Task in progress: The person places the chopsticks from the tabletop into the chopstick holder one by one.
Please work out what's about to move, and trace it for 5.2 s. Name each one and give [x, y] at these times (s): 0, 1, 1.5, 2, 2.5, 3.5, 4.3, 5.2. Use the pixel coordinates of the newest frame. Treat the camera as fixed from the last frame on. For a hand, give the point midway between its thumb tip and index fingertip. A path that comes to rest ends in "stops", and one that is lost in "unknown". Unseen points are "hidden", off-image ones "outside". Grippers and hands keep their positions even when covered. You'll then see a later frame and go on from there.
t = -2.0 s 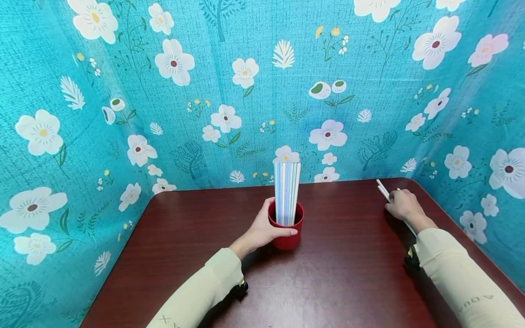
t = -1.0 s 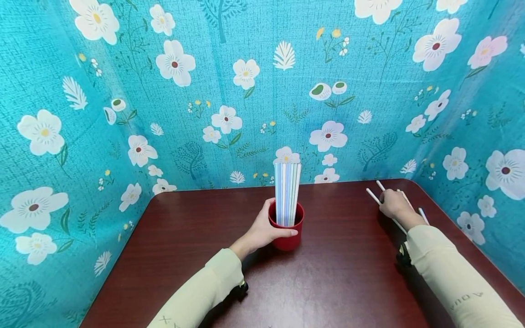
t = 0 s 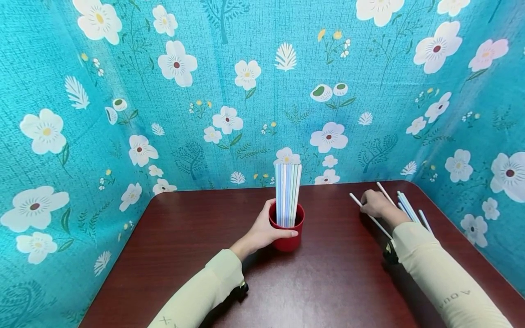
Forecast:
white straw-like chopstick: [373, 220] [359, 219] [350, 212] [340, 201] [323, 182] [304, 188] [301, 195] [297, 196]
right hand: [369, 208] [356, 208] [348, 194] [341, 181] [326, 163] [311, 178] [305, 187] [306, 188]

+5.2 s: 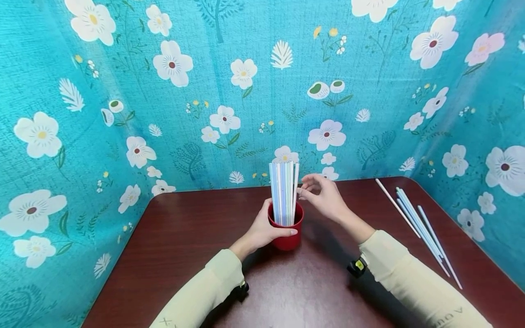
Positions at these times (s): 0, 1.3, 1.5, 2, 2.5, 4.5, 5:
white straw-like chopstick: [398, 208] [398, 208] [398, 208] [386, 193] [385, 197] hidden hidden
right hand: [305, 187] [372, 180] [380, 184] [394, 195] [389, 198] unknown

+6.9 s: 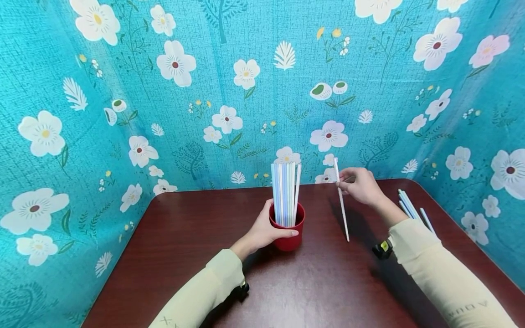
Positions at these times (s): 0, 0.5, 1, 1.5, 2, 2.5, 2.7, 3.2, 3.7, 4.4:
white straw-like chopstick: [341, 200] [330, 181] [322, 164] [310, 180] [301, 192] stops
right hand: [342, 181] [335, 163] [332, 150] [317, 169] [306, 184] [305, 188] [304, 188] [304, 189] [316, 182] [369, 184]

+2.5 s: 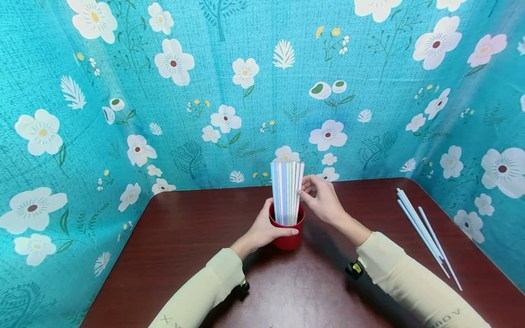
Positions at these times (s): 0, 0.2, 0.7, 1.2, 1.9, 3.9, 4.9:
right hand: [304, 187] [304, 188] [303, 189] [315, 181] [368, 183] unknown

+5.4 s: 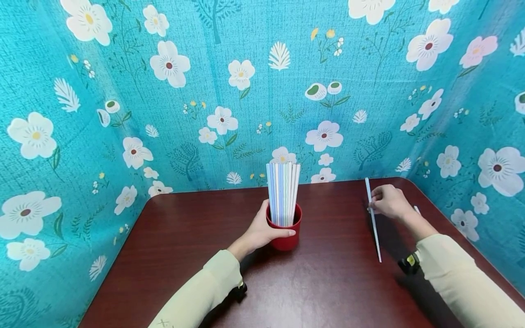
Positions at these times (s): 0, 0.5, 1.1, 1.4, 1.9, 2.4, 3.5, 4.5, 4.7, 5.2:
light blue straw-like chopstick: [373, 220] [357, 200] [341, 170] [328, 165] [313, 182] [304, 190] [298, 195] stops
blue straw-like chopstick: hidden hidden hidden hidden [415, 225] [415, 225] [415, 225] hidden hidden [398, 198]
right hand: [376, 201] [365, 183] [351, 156] [339, 154] [324, 168] [309, 183] [304, 189] [378, 191] [388, 194] [405, 204]

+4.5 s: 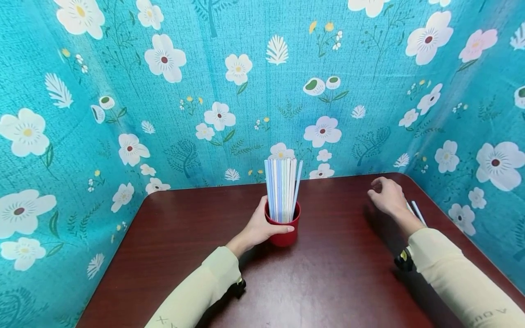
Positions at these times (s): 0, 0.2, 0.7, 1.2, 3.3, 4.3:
blue straw-like chopstick: hidden hidden [396, 194] [397, 195] hidden [338, 186]
right hand: [376, 187] [387, 190] [403, 200] [408, 205] unknown

